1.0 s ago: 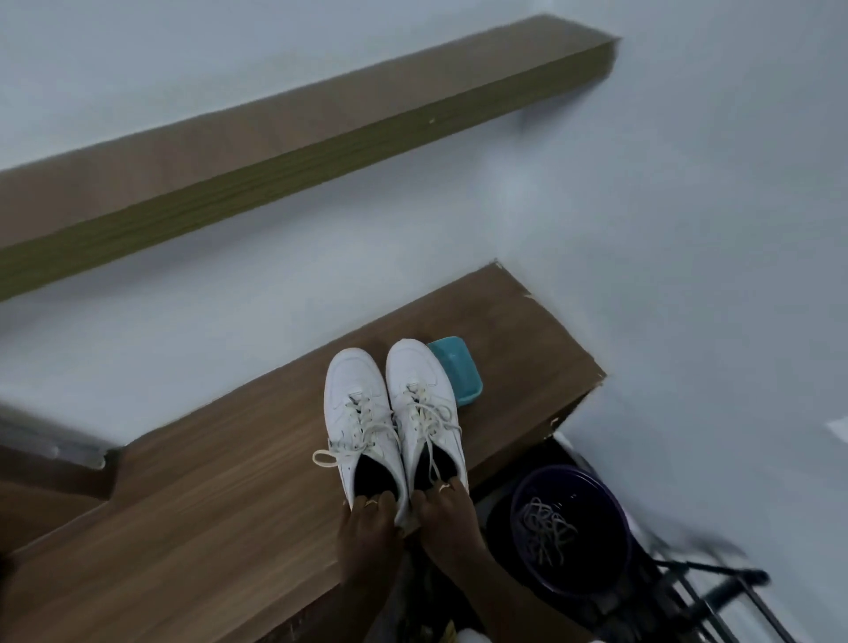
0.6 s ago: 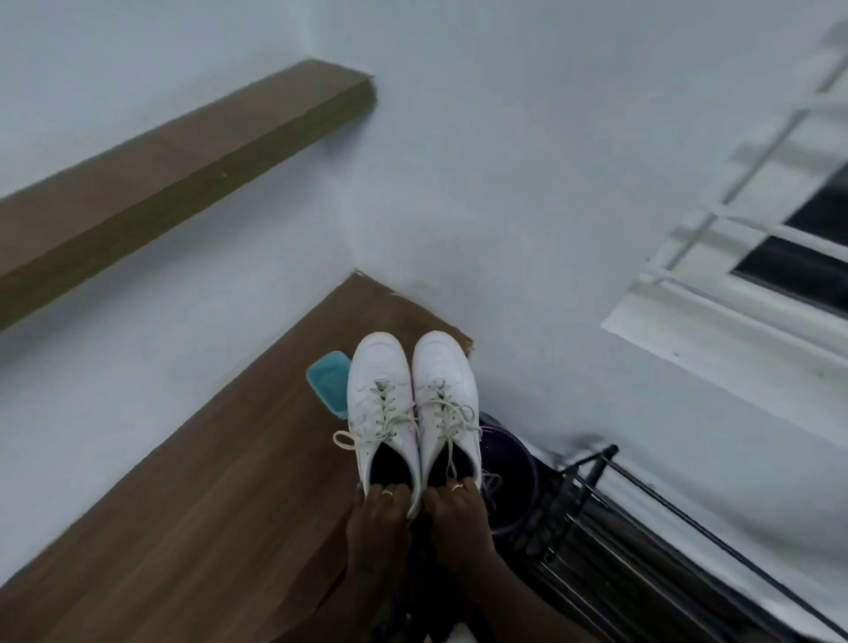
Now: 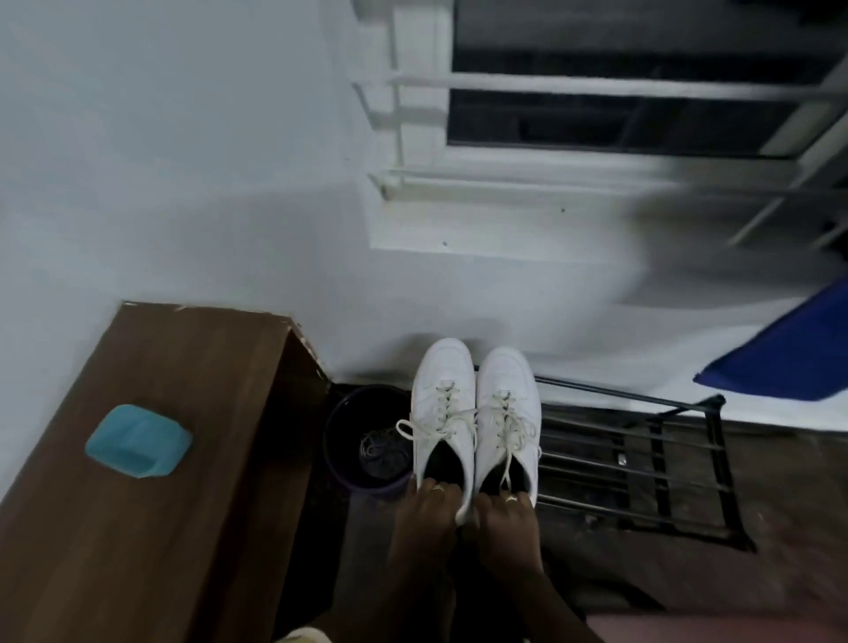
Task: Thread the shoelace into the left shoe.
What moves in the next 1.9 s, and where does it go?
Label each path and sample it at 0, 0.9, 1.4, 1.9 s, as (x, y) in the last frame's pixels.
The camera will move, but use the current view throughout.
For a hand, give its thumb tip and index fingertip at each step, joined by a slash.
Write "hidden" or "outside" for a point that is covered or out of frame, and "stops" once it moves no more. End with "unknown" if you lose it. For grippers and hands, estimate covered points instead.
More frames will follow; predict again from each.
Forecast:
white laced sneaker, left shoe: (444, 419) (484, 402) stops
white laced sneaker, right shoe: (507, 424) (536, 404) stops
left hand: (462, 516)/(455, 506) (486, 500)/(485, 481) (472, 472)/(471, 464) (156, 455)/(133, 450)
right hand: (468, 533)/(481, 533) (514, 464)/(514, 475) (483, 459)/(489, 442) (220, 463)/(224, 455)

